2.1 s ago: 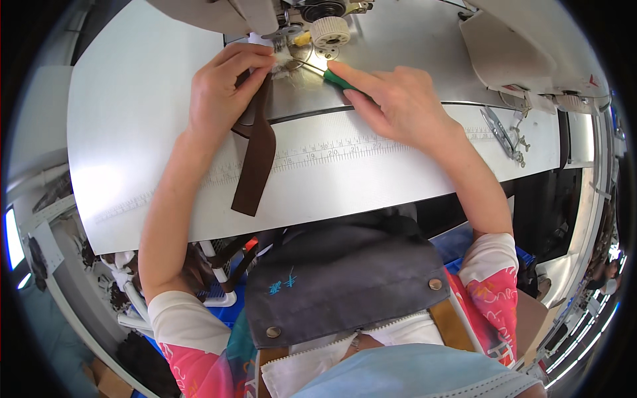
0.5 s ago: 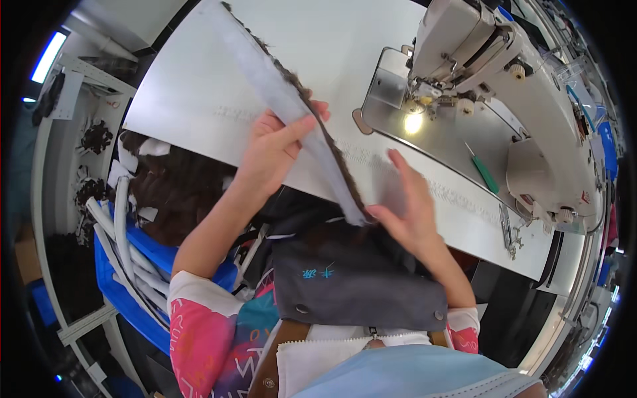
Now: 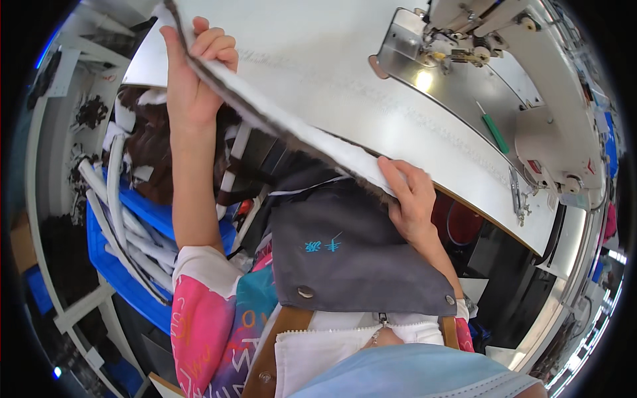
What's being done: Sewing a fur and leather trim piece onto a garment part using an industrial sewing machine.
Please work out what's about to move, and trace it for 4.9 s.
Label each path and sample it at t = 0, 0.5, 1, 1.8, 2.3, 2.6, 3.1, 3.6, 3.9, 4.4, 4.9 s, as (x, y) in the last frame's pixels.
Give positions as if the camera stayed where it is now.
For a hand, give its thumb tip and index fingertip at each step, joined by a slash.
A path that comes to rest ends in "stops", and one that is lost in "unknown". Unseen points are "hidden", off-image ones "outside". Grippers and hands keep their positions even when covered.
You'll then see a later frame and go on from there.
white-backed sewn fur tube with brown strap: (274, 121) (193, 180) (118, 189) (109, 185) stops
left hand: (177, 23)/(211, 16) (93, 179)/(105, 142) (128, 179)/(104, 167) (162, 182)/(167, 165) (266, 183)/(282, 169) (307, 129)/(315, 122) (317, 145)/(317, 141) (298, 195)/(299, 195) (302, 198)/(301, 200) (296, 205)/(297, 207) (300, 200)/(301, 200)
right hand: (389, 190)/(379, 159) (316, 189)/(285, 164) (317, 205)/(309, 186) (350, 165)/(337, 146) (389, 166)/(392, 108) (390, 168)/(393, 109) (388, 167)/(391, 107) (393, 168)/(395, 108) (394, 166)/(395, 109) stops

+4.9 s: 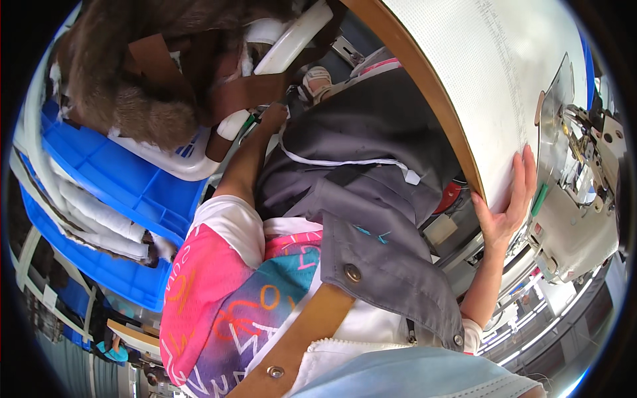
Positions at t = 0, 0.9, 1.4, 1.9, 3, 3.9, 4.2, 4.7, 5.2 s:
brown fur strip: hidden hidden hidden hidden (516, 221) (535, 230) (531, 222) (512, 173) hidden
left hand: (285, 113)/(286, 112) (297, 87)/(292, 84) (293, 90)/(287, 83) (341, 94)/(340, 70) (564, 200)/(567, 197) (544, 240)/(539, 224) (553, 240)/(557, 215) (553, 229)/(556, 197) (572, 113)/(568, 85)
right hand: (471, 189)/(518, 151) (447, 211)/(485, 167) (440, 217)/(479, 165) (442, 193)/(491, 146) (514, 266)/(539, 256) (528, 276)/(532, 255) (566, 279)/(572, 263) (507, 249)/(489, 248) (440, 207)/(449, 197)

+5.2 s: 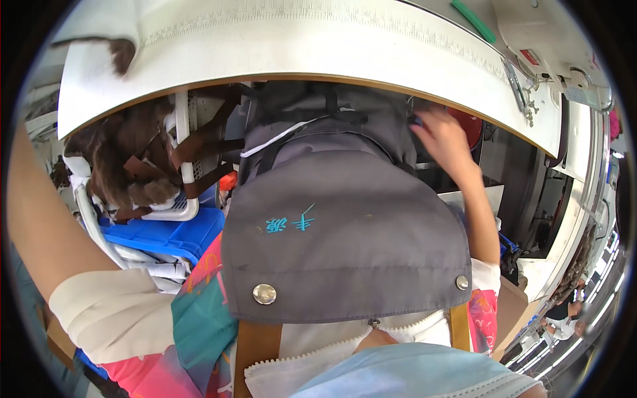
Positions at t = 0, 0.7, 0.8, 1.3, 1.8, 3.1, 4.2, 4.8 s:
brown fur strip: (105, 35) outside outside outside outside outside outside (236, 3)
black ribbon strap: (383, 129) (391, 100) (412, 51) outside outside outside hidden outside
left hand: outside (358, 91)/(379, 44) (363, 70)/(373, 54) outside outside (353, 17)/(359, 10) unknown
right hand: (417, 127)/(418, 112) (399, 105)/(367, 92) (421, 55)/(397, 43) (474, 40)/(460, 41) (423, 41)/(416, 37) (392, 17)/(378, 18) (337, 18)/outside (373, 0)/outside

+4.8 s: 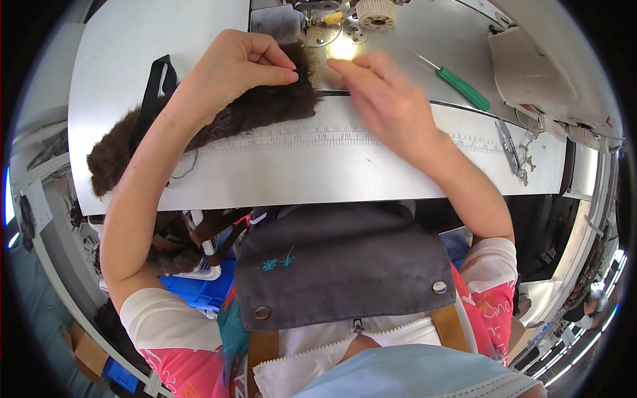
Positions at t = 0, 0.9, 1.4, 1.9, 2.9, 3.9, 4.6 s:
brown fur strip: (211, 119) (192, 108) (189, 71) (185, 67) (196, 52) (128, 105) (424, 189)
black ribbon strap: (161, 68) (157, 63) (165, 29) (166, 24) (162, 14) (92, 103) (369, 207)
left hand: (286, 75)/(285, 71) (278, 93)/(292, 74) (292, 51)/(298, 35) (293, 44)/(300, 31) outside (160, 36)/(155, 35) (286, 159)/(356, 121)
right hand: (347, 91)/(330, 68) (337, 89)/(311, 73) (343, 63)/(318, 41) (341, 58)/(321, 39) (369, 79)/(356, 67) (367, 79)/(356, 67) (446, 190)/(425, 164)

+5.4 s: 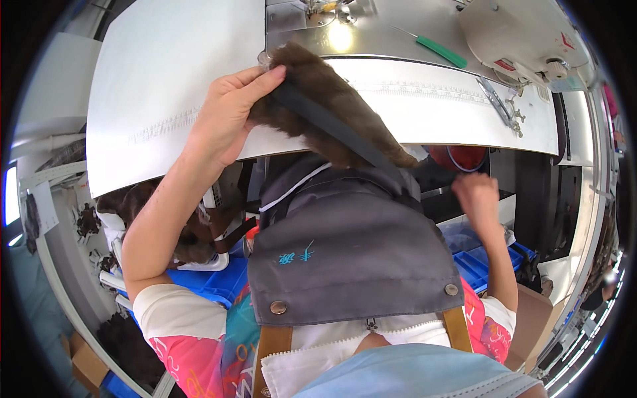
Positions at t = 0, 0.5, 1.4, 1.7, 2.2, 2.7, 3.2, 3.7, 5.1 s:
brown fur strip: (333, 109) (315, 100) (295, 120) (304, 123) (310, 123) (321, 128) (313, 136) (310, 148) (319, 144)
black ribbon strap: (348, 137) (397, 172) hidden hidden hidden (315, 147) hidden hidden hidden
left hand: (277, 67)/(290, 75) (265, 91)/(285, 97) (289, 123)/(296, 115) (286, 132)/(304, 118) (284, 133)/(301, 117) (302, 137)/(308, 119) (300, 143)/(314, 126) (295, 151)/(318, 123) (312, 145)/(296, 141)
right hand: (452, 185)/(456, 183) (296, 146)/(281, 113) (313, 149)/(311, 136) (317, 132)/(328, 127) (324, 150)/(309, 133) (327, 168)/(312, 156) (333, 148)/(329, 138) (334, 143)/(336, 132) (334, 144)/(337, 141)

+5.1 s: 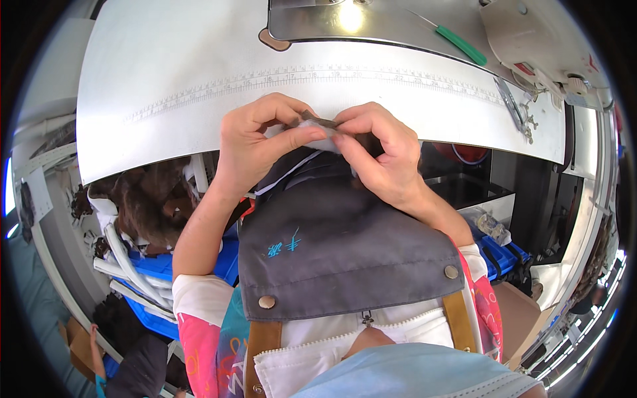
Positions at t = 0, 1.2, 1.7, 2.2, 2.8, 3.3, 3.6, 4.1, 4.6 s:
brown fur strip: (323, 134) (285, 104) (301, 95) (306, 87) (310, 87) (312, 88) (314, 80) (306, 93) (322, 112)
black ribbon strap: hidden (312, 105) (337, 115) (344, 107) (353, 107) (359, 106) (369, 91) (345, 104) (308, 96)
left hand: (316, 134)/(298, 129) (301, 17)/(309, 12) (281, 26)/(298, 10) (278, 21)/(308, 2) (288, 11)/outside (291, 9)/outside (296, 4)/outside (309, 124)/(317, 130) (304, 134)/(309, 125)
right hand: (339, 135)/(344, 132) (313, 53)/(291, 44) (328, 50)/(323, 43) (333, 33)/(330, 25) (339, 28)/(333, 18) (340, 29)/(338, 23) (350, 11)/(342, 9) (347, 134)/(334, 144) (368, 39)/(351, 60)

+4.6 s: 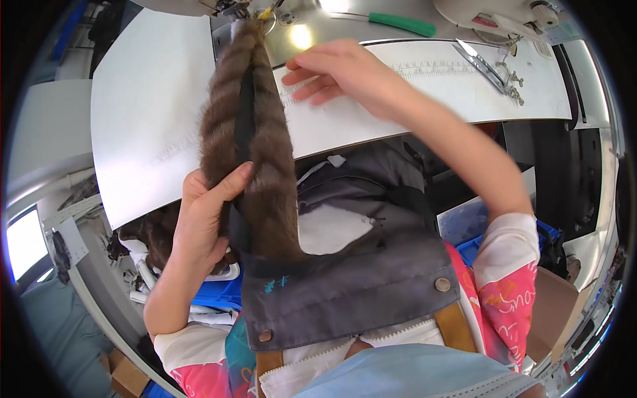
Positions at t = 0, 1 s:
brown fur strip: (261, 144) (273, 149)
black ribbon strap: (244, 134) (326, 243)
left hand: (244, 169)/(256, 157) (285, 212)/(268, 227)
right hand: (291, 60)/(288, 84) (277, 174)/(265, 176)

